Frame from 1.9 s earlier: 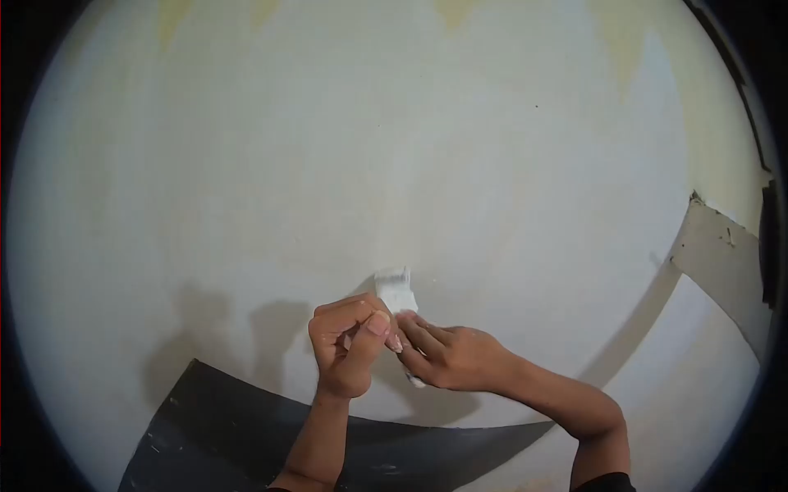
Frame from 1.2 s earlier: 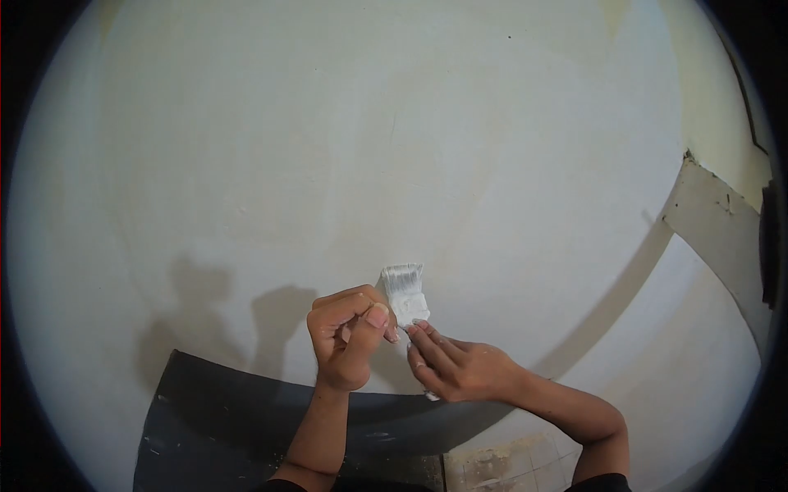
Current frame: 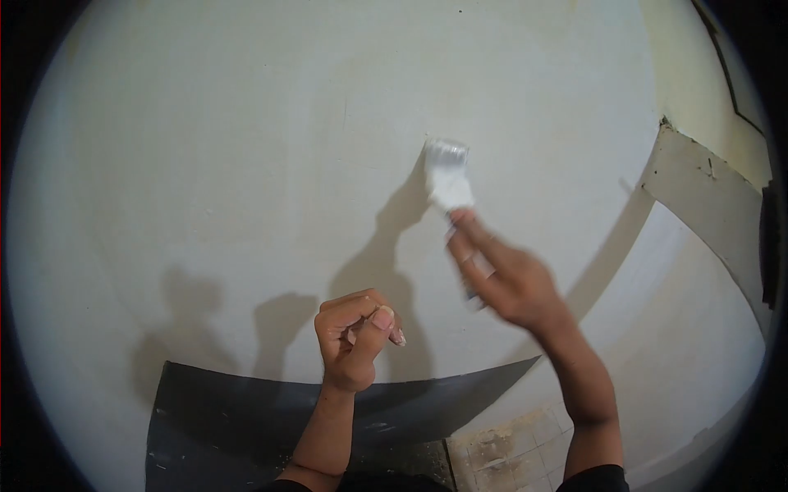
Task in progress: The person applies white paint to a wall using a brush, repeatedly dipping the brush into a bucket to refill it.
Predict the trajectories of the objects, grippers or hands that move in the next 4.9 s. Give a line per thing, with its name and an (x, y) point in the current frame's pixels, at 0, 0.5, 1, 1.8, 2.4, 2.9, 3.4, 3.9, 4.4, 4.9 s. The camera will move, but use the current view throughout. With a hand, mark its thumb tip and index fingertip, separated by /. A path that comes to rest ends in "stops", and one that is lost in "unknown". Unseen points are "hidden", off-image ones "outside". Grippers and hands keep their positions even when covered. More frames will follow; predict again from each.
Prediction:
paint-covered brush with blue handle: (456, 204) (463, 266) (429, 287) (484, 346) (553, 424) (576, 429) (595, 433) (598, 427) (532, 473) outside
left hand: (383, 310)/(388, 338) (395, 328)/(397, 352) (383, 341)/(383, 365) (452, 356)/(447, 375) (551, 445)/(543, 442) (565, 440)/(555, 441) (579, 430)/(566, 432) (579, 423)/(569, 425) (524, 447)/(517, 448) (531, 466)/(523, 468)
right hand: (469, 266)/(464, 243) (473, 316)/(467, 302) (445, 330)/(433, 312) (509, 364)/(510, 357) (551, 447)/(547, 436) (562, 450)/(564, 439) (573, 450)/(580, 445) (580, 439)/(585, 436) (523, 469)/(525, 473) (533, 489)/outside

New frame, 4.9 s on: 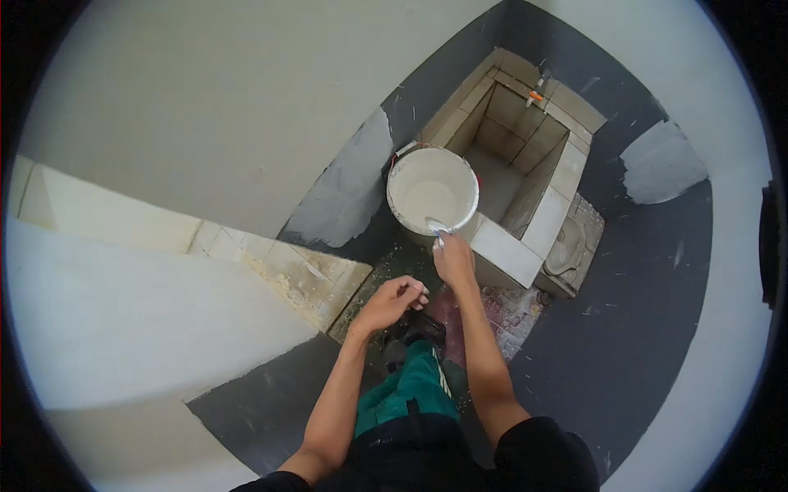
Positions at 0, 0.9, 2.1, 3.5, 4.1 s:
paint-covered brush with blue handle: (440, 231) (438, 221) (470, 265) hidden hidden
left hand: (419, 286)/(424, 293) (413, 249)/(422, 253) (475, 307)/(474, 310) unknown
right hand: (437, 243)/(441, 234) (447, 226)/(438, 226) (486, 290)/(450, 310) unknown

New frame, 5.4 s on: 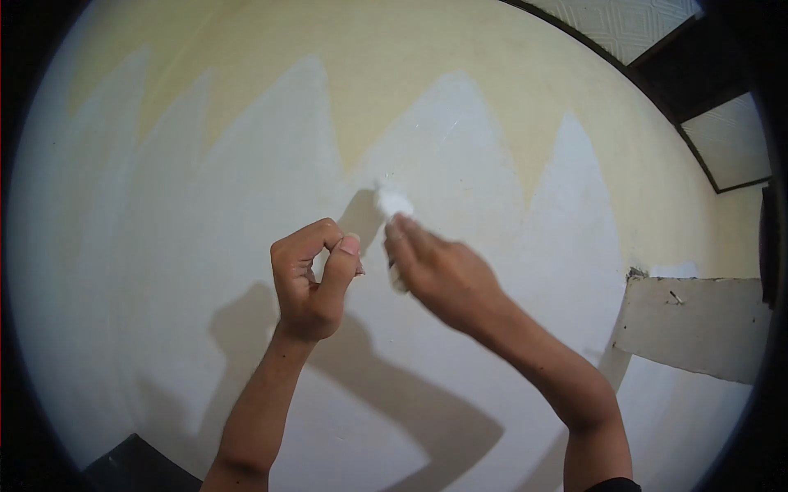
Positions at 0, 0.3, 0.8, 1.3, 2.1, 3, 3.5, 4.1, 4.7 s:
paint-covered brush with blue handle: (396, 212) (453, 117) (438, 168) (390, 238) (488, 253) (445, 249) (479, 95) (387, 207) (360, 194)
left hand: (346, 241)/(348, 268) (377, 225)/(373, 252) (368, 232)/(360, 265) (369, 242)/(368, 275) (416, 256)/(401, 287) (410, 191)/(394, 233) (385, 172)/(379, 215) (303, 158)/(307, 203) (331, 182)/(327, 222)
right hand: (403, 261)/(399, 221) (453, 144)/(454, 138) (439, 217)/(439, 182) (394, 286)/(391, 259) (510, 265)/(501, 252) (477, 269)/(463, 247) (482, 108)/(480, 97) (405, 212)/(400, 199) (368, 236)/(364, 217)

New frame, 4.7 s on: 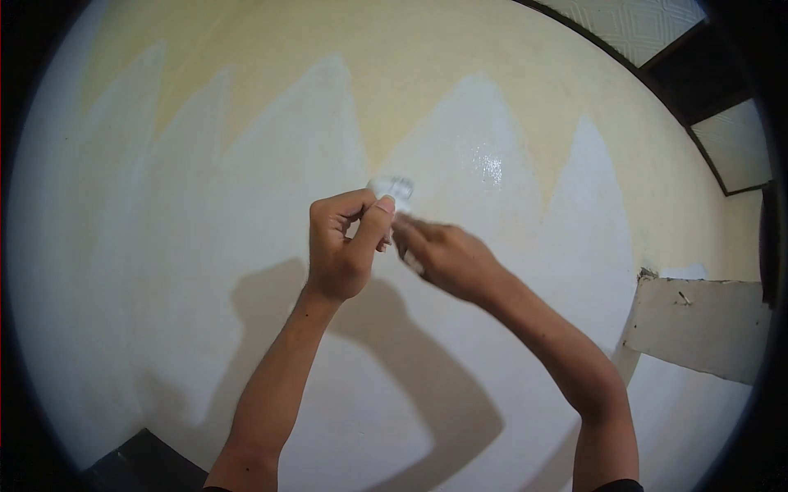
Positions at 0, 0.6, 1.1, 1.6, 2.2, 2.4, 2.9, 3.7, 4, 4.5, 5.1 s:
paint-covered brush with blue handle: (399, 209) (464, 151) (473, 246) (511, 106) (513, 97) (518, 93) (513, 93) (534, 117) (515, 97) (514, 99) (547, 115)
left hand: (382, 203)/(378, 240) (418, 215)/(410, 251) (452, 217)/(442, 257) (473, 176)/(465, 213) (491, 174)/(480, 211) (490, 178)/(477, 213) (486, 180)/(473, 215) (506, 162)/(491, 195) (513, 101)/(504, 126) (510, 96)/(502, 122) (514, 101)/(507, 132)
right hand: (407, 248)/(403, 230) (467, 186)/(466, 160) (491, 256)/(485, 240) (517, 125)/(512, 107) (519, 109)/(518, 97) (523, 97)/(522, 91) (521, 94)/(518, 92) (541, 121)/(538, 115) (524, 105)/(521, 100) (523, 107)/(520, 101) (555, 125)/(551, 115)

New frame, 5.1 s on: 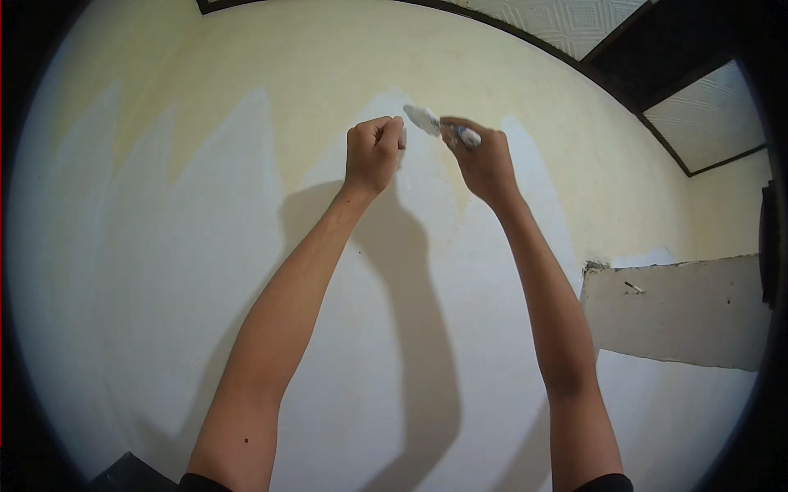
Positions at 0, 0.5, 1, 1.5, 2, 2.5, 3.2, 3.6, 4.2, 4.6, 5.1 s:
paint-covered brush with blue handle: (437, 125) (460, 198) (458, 144) (448, 159) (463, 197) (436, 121) (446, 175) (474, 247) (443, 173) (458, 220) (401, 128)
left hand: (400, 119)/(396, 150) (394, 131)/(390, 164) (415, 135)/(412, 168) (397, 142)/(394, 173) (413, 144)/(409, 174) (394, 140)/(388, 172) (397, 145)/(392, 177) (414, 151)/(406, 185) (413, 150)/(409, 181) (399, 146)/(396, 180) (360, 133)/(360, 167)
right hand: (446, 134)/(444, 125) (467, 207)/(468, 198) (464, 144)/(464, 141) (454, 164)/(455, 160) (471, 222)/(474, 197) (438, 145)/(432, 129) (463, 212)/(449, 190) (491, 288)/(476, 267) (463, 211)/(445, 193) (486, 266)/(466, 243) (417, 155)/(402, 149)

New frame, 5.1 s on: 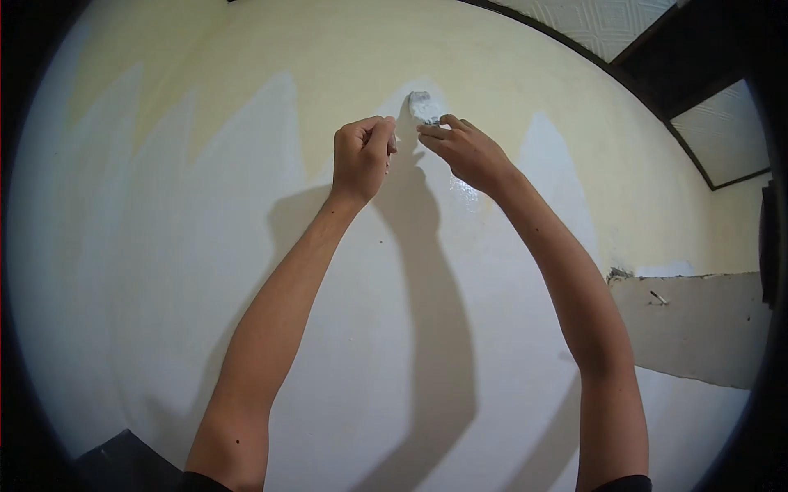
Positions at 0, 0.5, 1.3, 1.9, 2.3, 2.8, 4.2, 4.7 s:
paint-covered brush with blue handle: (432, 118) (438, 134) (443, 109) (497, 258) (456, 157) (451, 201) (517, 281) (460, 297)
left hand: (390, 118)/(389, 153) (402, 117)/(397, 154) (411, 125)/(405, 161) (427, 153)/(420, 188) (414, 143)/(409, 177) (406, 141)/(402, 177) (444, 175)/(436, 210) (394, 152)/(392, 190)
right hand: (447, 146)/(432, 139) (466, 172)/(441, 153) (462, 122)/(450, 109) (521, 258)/(509, 252) (468, 136)/(457, 133) (464, 228)/(457, 210) (524, 295)/(526, 286) (467, 312)/(468, 309)

